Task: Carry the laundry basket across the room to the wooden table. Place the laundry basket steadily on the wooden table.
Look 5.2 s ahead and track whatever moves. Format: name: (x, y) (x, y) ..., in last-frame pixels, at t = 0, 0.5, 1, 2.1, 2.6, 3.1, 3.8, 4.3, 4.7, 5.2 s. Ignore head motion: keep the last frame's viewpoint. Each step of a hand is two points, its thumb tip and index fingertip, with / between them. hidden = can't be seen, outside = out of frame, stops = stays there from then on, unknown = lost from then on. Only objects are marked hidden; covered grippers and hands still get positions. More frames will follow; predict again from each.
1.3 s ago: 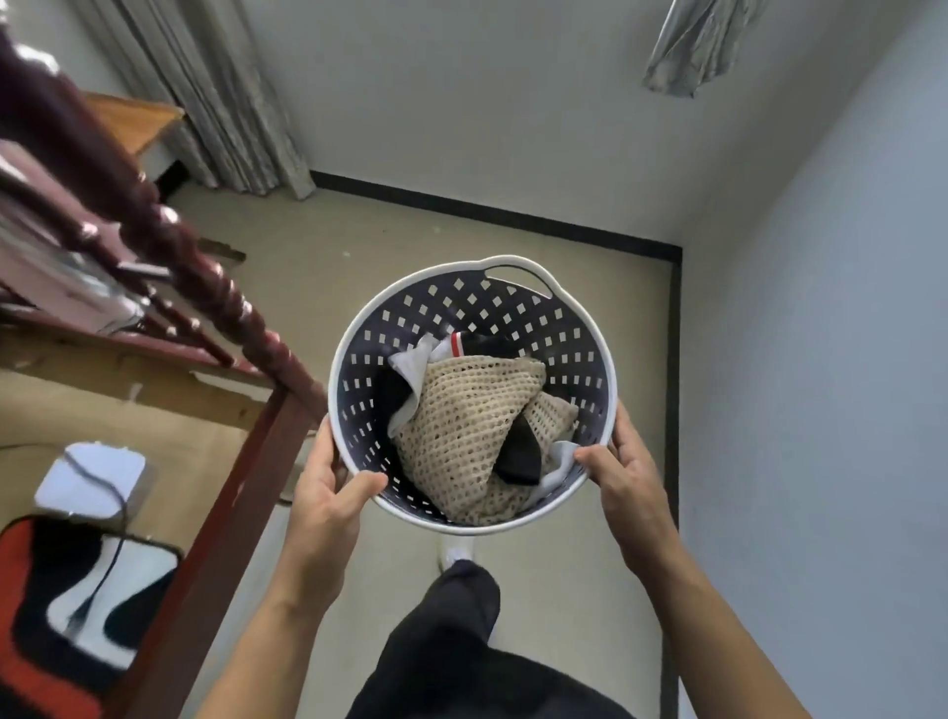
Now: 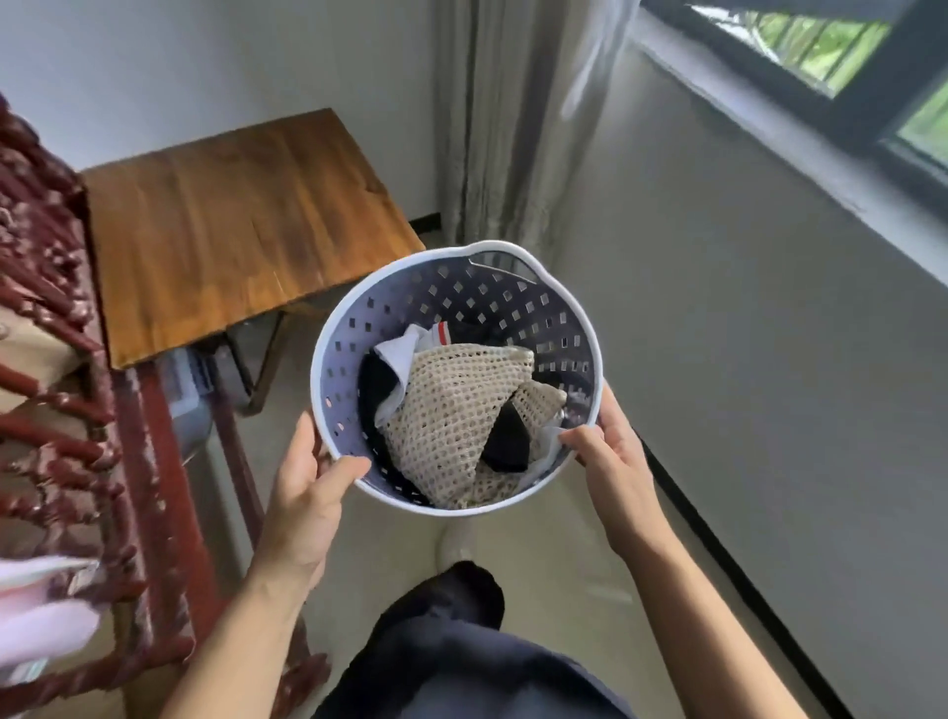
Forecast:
round perforated laundry basket with clothes: (456, 379) (423, 164) (250, 104) (164, 129) (151, 122) (117, 106) (66, 96) (62, 87) stops
left hand: (369, 459)/(368, 404) (362, 215)/(352, 172) (222, 160)/(186, 133) (148, 171)/(105, 171) (160, 170)/(154, 194) (133, 161)/(128, 177) (97, 142)/(86, 154) (87, 142)/(68, 140) (105, 157)/(77, 137) (63, 114)/(68, 137)
right hand: (569, 442)/(560, 370) (501, 200)/(492, 166) (339, 117)/(313, 92) (235, 126)/(231, 111) (208, 140)/(223, 110) (175, 112)/(192, 87) (133, 118)/(141, 87) (136, 117)/(133, 91) (117, 102)/(135, 91) (117, 110)/(133, 94)

